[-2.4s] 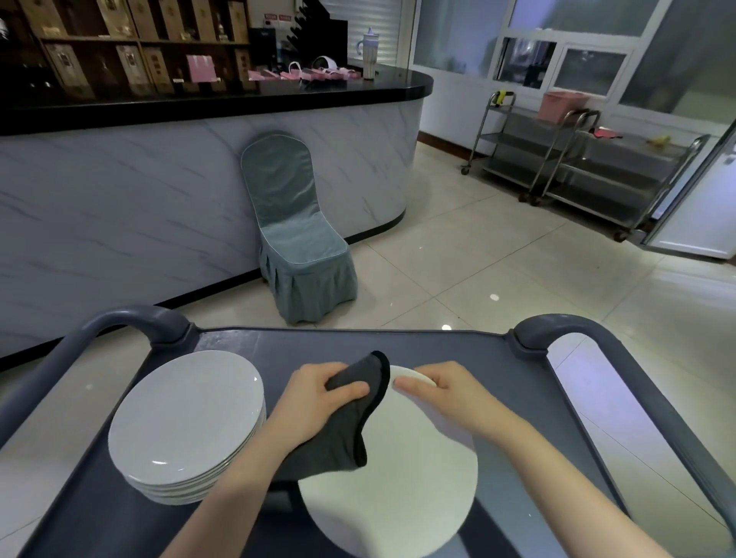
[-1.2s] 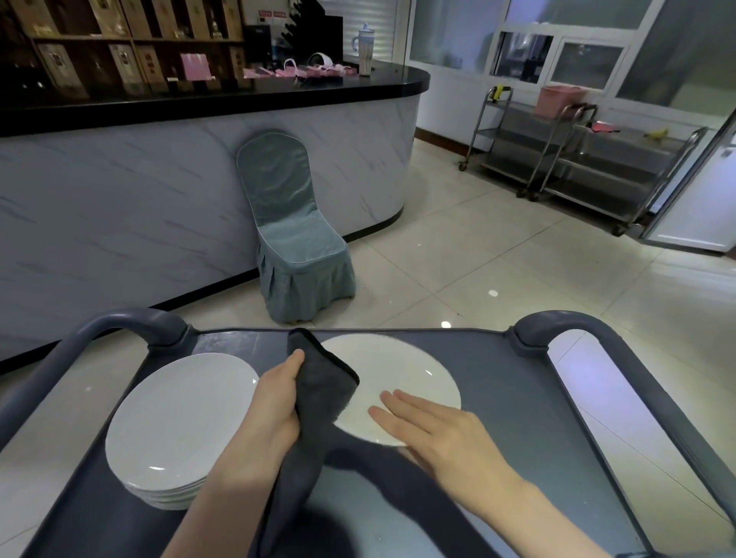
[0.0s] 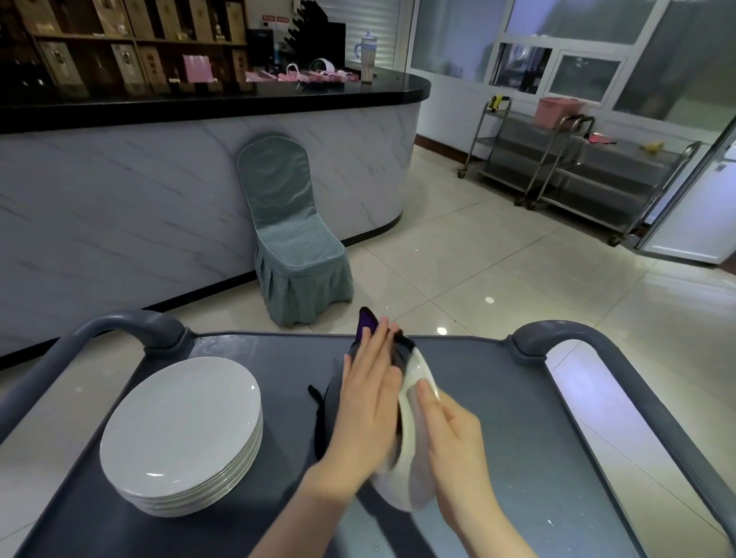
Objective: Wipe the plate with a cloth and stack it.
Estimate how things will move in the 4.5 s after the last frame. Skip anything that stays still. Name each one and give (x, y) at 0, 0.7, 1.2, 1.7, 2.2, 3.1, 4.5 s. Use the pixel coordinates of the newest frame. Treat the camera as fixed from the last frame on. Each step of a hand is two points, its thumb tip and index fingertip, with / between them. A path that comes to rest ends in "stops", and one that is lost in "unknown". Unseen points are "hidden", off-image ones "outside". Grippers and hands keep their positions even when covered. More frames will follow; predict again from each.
dark grey cloth: (343, 391) (365, 403) (325, 417) (325, 415) (334, 447) (354, 442) (340, 435)
round white plate: (411, 426) (430, 407) (431, 414) (421, 404) (440, 375) (407, 367) (425, 405)
left hand: (387, 361)/(395, 322) (367, 388)/(363, 346) (377, 381)/(371, 341) (370, 390)/(368, 348) (379, 415)/(368, 371) (439, 438)/(453, 374) (412, 392)/(407, 338)
right hand: (419, 379)/(394, 407) (481, 362)/(453, 386) (482, 369)/(449, 381) (477, 355)/(448, 359) (500, 349)/(475, 348) (458, 361)/(421, 381) (434, 383)/(409, 378)

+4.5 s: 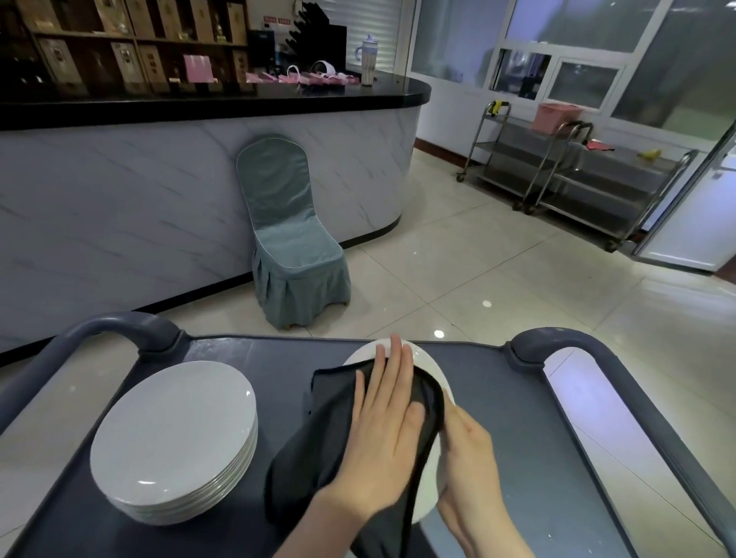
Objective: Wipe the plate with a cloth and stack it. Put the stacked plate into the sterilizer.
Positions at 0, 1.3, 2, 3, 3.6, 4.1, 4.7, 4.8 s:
dark grey cloth: (336, 443) (326, 465) (330, 541) (344, 453) stops
round white plate: (423, 414) (429, 437) (309, 416) (176, 425) hidden hidden hidden hidden
stack of white plates: (174, 436) (174, 436) (174, 436) (174, 436) (175, 422) (172, 422) (172, 408) (190, 407)
left hand: (410, 401)/(405, 345) (376, 408)/(369, 368) (250, 420)/(247, 393) (100, 442)/(84, 417) (120, 421)/(113, 381) (109, 434)/(112, 389) (115, 415)/(105, 361) (137, 411)/(131, 355)
right hand: (432, 392)/(407, 386) (461, 399)/(465, 445) (276, 485)/(264, 444) (228, 412)/(246, 376) (231, 398)/(246, 371) (225, 402)/(239, 368) (226, 396)/(250, 348) (245, 399)/(268, 350)

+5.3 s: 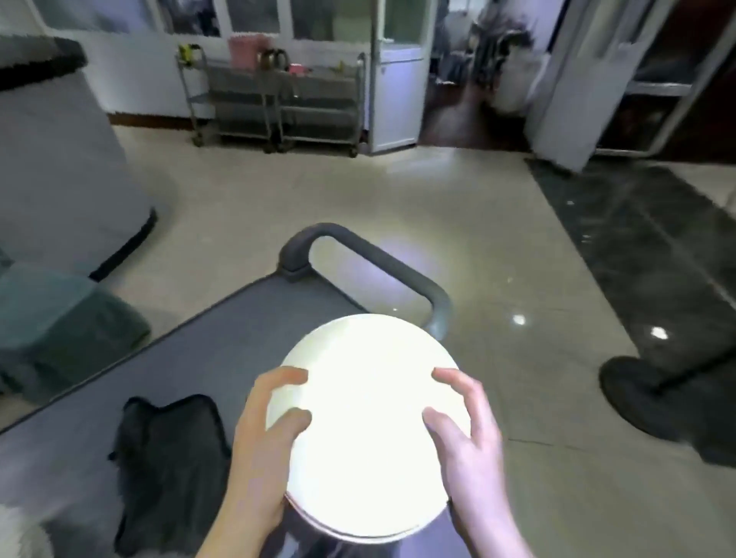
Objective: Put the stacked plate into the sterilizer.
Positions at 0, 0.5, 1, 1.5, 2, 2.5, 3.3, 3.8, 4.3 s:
stack of white plates: (368, 426) outside hidden hidden hidden hidden hidden hidden hidden
left hand: (304, 423)/(304, 374) outside unknown
right hand: (428, 424)/(428, 379) outside unknown

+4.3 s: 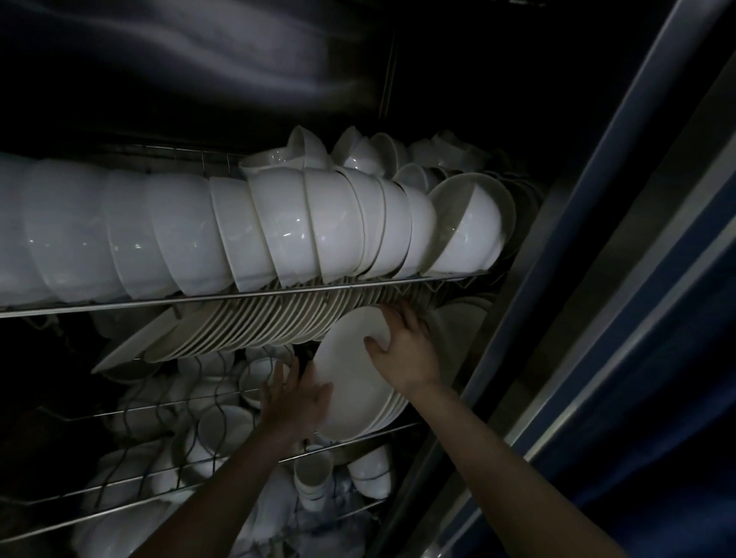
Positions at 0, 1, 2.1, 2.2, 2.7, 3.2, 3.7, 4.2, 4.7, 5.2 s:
stack of white plates: (358, 374) (366, 359) stops
left hand: (328, 381)/(309, 358) (259, 438)/(267, 409) unknown
right hand: (367, 341)/(382, 304) (344, 462)/(356, 420) unknown

